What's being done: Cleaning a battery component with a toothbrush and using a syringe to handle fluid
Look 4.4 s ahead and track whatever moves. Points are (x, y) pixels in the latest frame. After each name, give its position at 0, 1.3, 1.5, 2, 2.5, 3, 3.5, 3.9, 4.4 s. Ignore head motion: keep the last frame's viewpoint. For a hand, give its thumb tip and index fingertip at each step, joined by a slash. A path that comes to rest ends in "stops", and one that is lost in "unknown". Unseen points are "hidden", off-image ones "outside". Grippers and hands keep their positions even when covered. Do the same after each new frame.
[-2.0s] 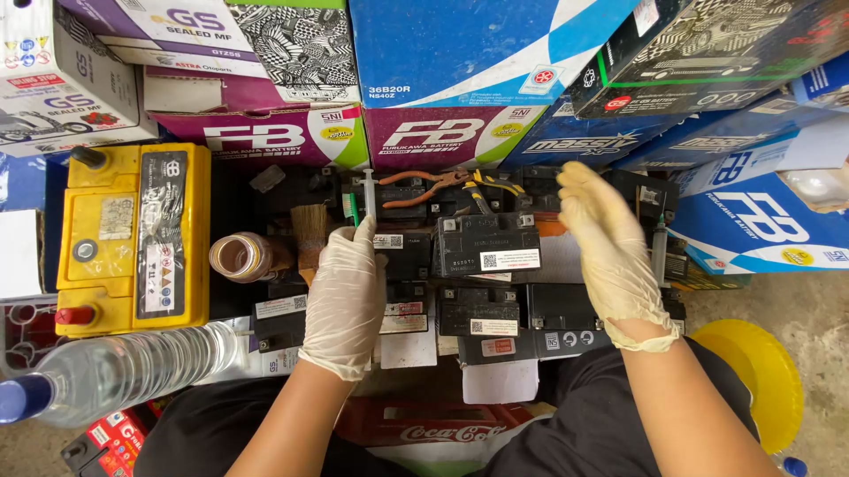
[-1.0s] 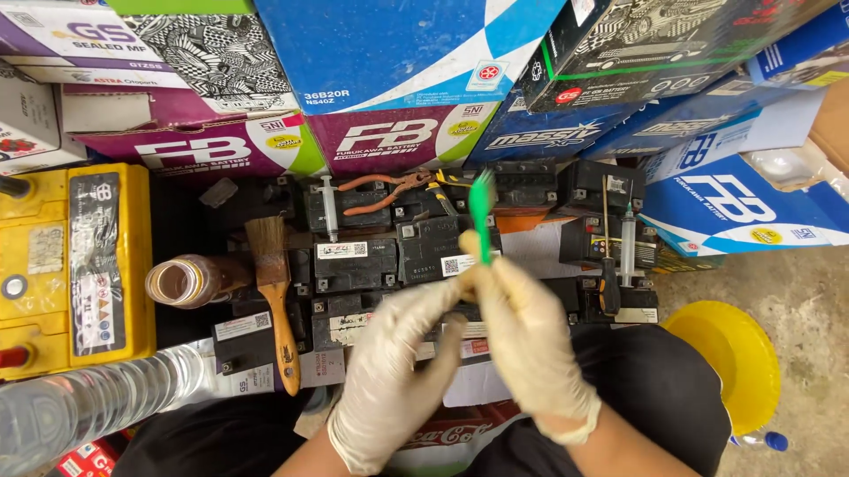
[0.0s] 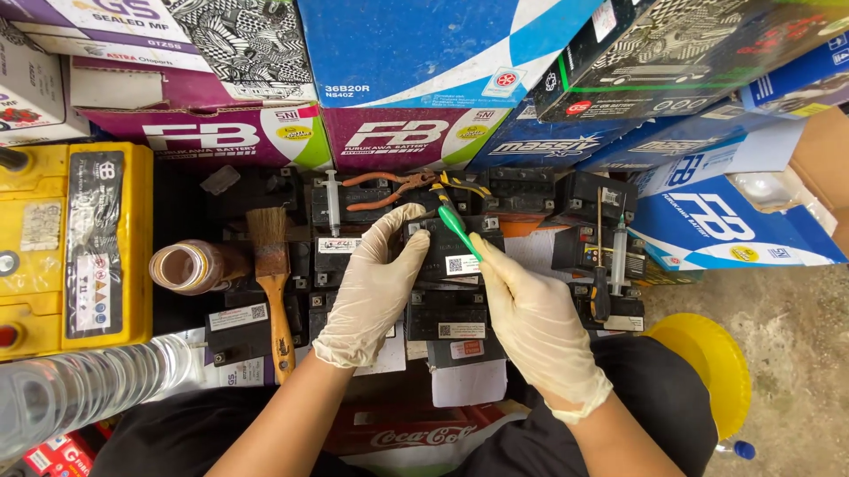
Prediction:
green toothbrush: (474, 252) (467, 260) (453, 274) (484, 255) (476, 247) (488, 276) (477, 282) (474, 285) (464, 308)
right hand: (484, 274)/(475, 236) (471, 283)/(471, 247) (455, 306)/(455, 265) (485, 281)/(485, 244) (476, 278)/(472, 244) (491, 312)/(492, 269) (480, 314)/(480, 277) (478, 320)/(477, 280) (472, 326)/(470, 310)

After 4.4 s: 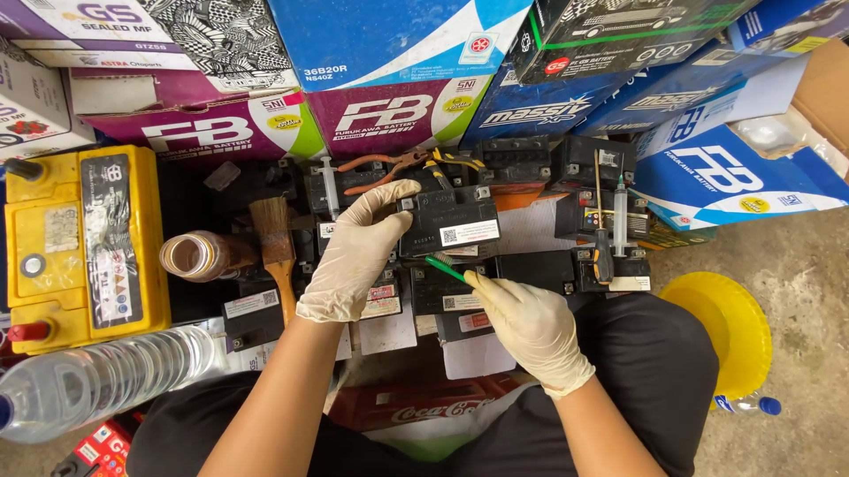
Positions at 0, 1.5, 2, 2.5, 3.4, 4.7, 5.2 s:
green toothbrush: (464, 278) (467, 261) (484, 256) (504, 251) (598, 196) (717, 161) (705, 156)
black battery with white QR label: (448, 221) (450, 218) (455, 215) (455, 217) (462, 218) (575, 209) (533, 224)
left hand: (412, 214)/(419, 183) (415, 219)/(422, 187) (414, 222)/(420, 189) (413, 224)/(418, 191) (410, 225)/(409, 178) (563, 242)/(586, 158) (516, 255)/(546, 182)
right hand: (474, 294)/(471, 279) (475, 264)/(477, 256) (492, 258)/(493, 249) (514, 252)/(509, 249) (600, 209)/(604, 192) (716, 177)/(707, 161) (706, 174)/(698, 158)

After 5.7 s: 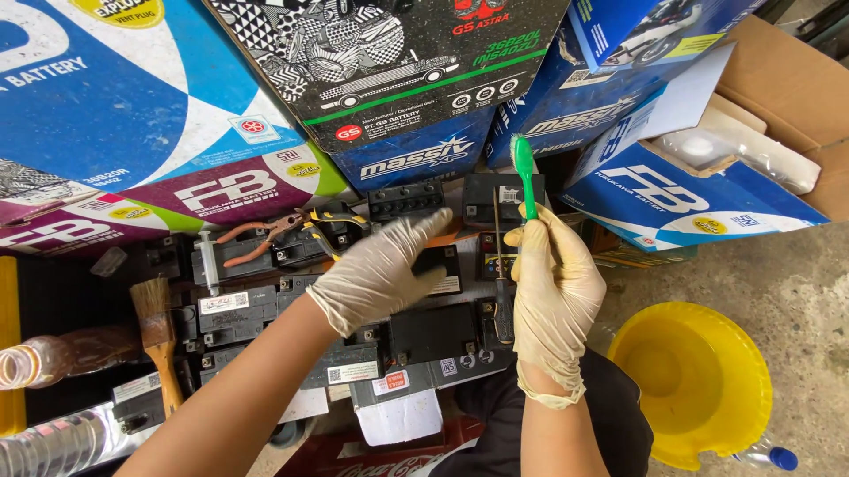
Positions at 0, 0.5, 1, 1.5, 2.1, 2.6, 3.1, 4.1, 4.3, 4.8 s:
green toothbrush: (529, 204) (519, 205) (539, 202) (502, 227) (481, 337) (441, 363) (349, 321) (343, 314) (338, 324) (381, 341)
black battery with open cell holes: (405, 203) (418, 206) (409, 198) (323, 275) (327, 280) (288, 295) (320, 289) (327, 289) (327, 288) (329, 281)
left hand: (441, 273)/(448, 201) (422, 242)/(419, 181) (414, 239)/(399, 147) (330, 318)/(321, 233) (342, 320)/(334, 240) (291, 355)/(229, 250) (304, 331)/(290, 243) (307, 332)/(297, 244) (305, 334)/(297, 243) (301, 361)/(255, 243)
right hand: (532, 224)/(528, 207) (523, 228)/(518, 209) (543, 227)/(546, 198) (499, 256)/(515, 208) (470, 372)/(493, 320) (442, 392)/(444, 342) (357, 365)/(345, 322) (352, 353)/(338, 316) (353, 366)/(335, 328) (372, 379)/(400, 327)

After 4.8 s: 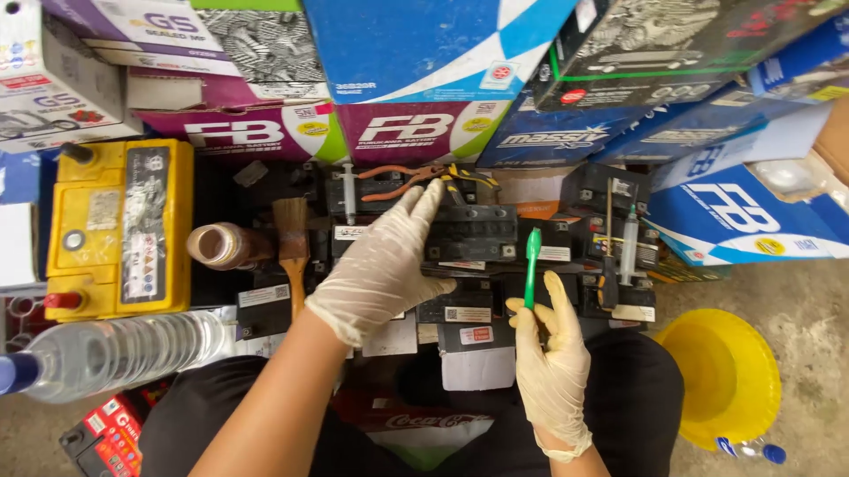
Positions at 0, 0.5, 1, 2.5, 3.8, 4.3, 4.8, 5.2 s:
green toothbrush: (529, 285) (548, 258) (549, 274) stops
syringe with green needle hub: (629, 248) (629, 248) (633, 246) (703, 381) (691, 370) (679, 368) (686, 367) (686, 367)
left hand: (451, 291)/(438, 179) (456, 257)/(451, 193) (483, 259)/(492, 208) (684, 400)/(697, 393) (699, 380)/(699, 367) (686, 374)/(696, 348) (677, 375)/(690, 348) (674, 373)/(685, 348)
right hand: (523, 314)/(550, 275) (542, 272)/(550, 254) (635, 264)/(655, 243) (713, 381)/(714, 372) (681, 383)/(678, 372) (669, 379)/(669, 375) (689, 386)/(687, 380) (687, 382)/(690, 377)

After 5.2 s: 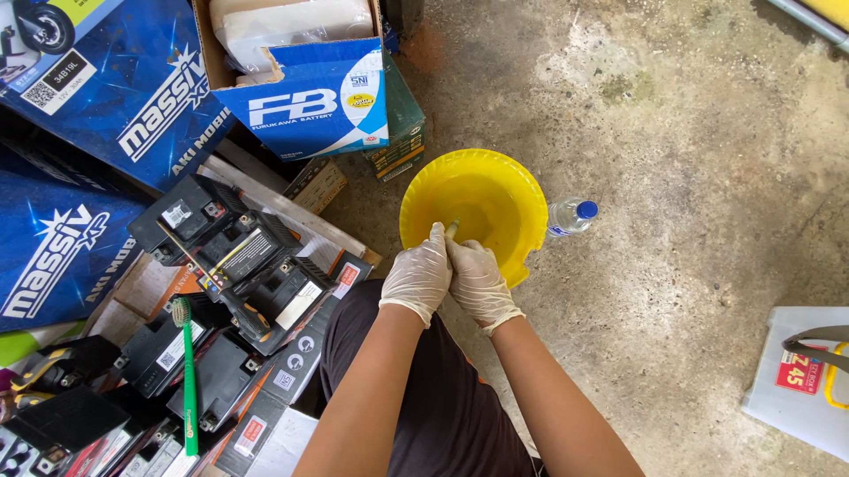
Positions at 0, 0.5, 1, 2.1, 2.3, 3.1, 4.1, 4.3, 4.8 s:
green toothbrush: (188, 376) (188, 376) (188, 376) (220, 303) (250, 246) (298, 210) (308, 206) stops
syringe with green needle hub: (450, 237) (447, 231) (415, 260) (330, 299) (324, 300) (309, 278) (308, 265) stops
left hand: (440, 258)/(434, 225) (440, 266)/(432, 223) (216, 364)/(186, 349) (245, 309)/(232, 281) (265, 250)/(270, 226) (301, 222)/(296, 224) (309, 225)/(299, 217) (310, 225)/(301, 216) (314, 226)/(306, 215)
right hand: (438, 268)/(440, 258) (437, 242)/(438, 258) (407, 309)/(404, 265) (345, 353)/(324, 323) (340, 351)/(317, 320) (319, 325)/(309, 297) (315, 304)/(305, 285) stops

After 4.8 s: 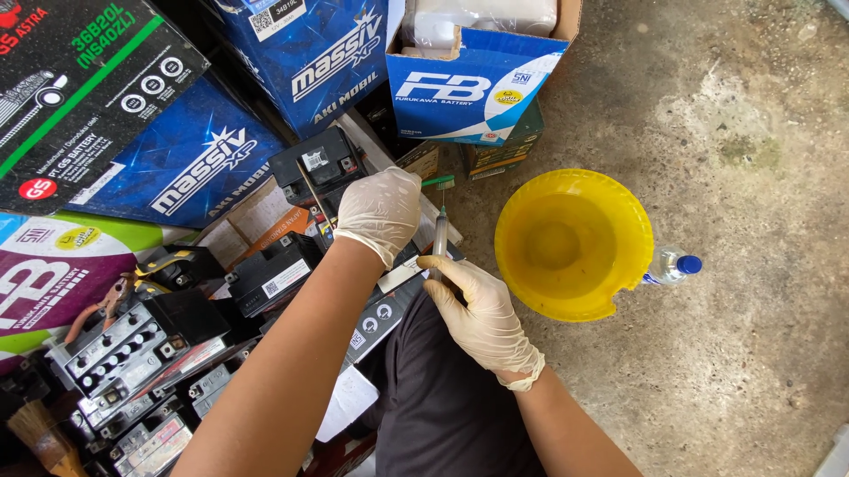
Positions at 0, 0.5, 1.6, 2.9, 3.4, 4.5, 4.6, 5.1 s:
green toothbrush: (422, 184) (423, 183) (423, 183) (209, 348) (206, 389) (152, 370) (176, 353) (162, 364)
black battery with open cell holes: (138, 343) (138, 343) (138, 343) (138, 343) (138, 343) (158, 344) stops
syringe with green needle hub: (439, 241) (446, 236) (452, 231) (356, 255) stops
left hand: (413, 204)/(407, 191) (412, 204)/(407, 190) (417, 198)/(409, 195) (202, 379)/(217, 344) (178, 437)/(180, 383) (175, 389)/(113, 330) (175, 390)/(116, 330) (170, 394)/(114, 330)
right hand: (424, 279)/(420, 260) (433, 268)/(426, 254) (437, 264)/(431, 246) (296, 360)/(286, 318) (209, 463)/(224, 384) (181, 405)/(142, 372) (199, 388)/(161, 356) (185, 399)/(148, 364)

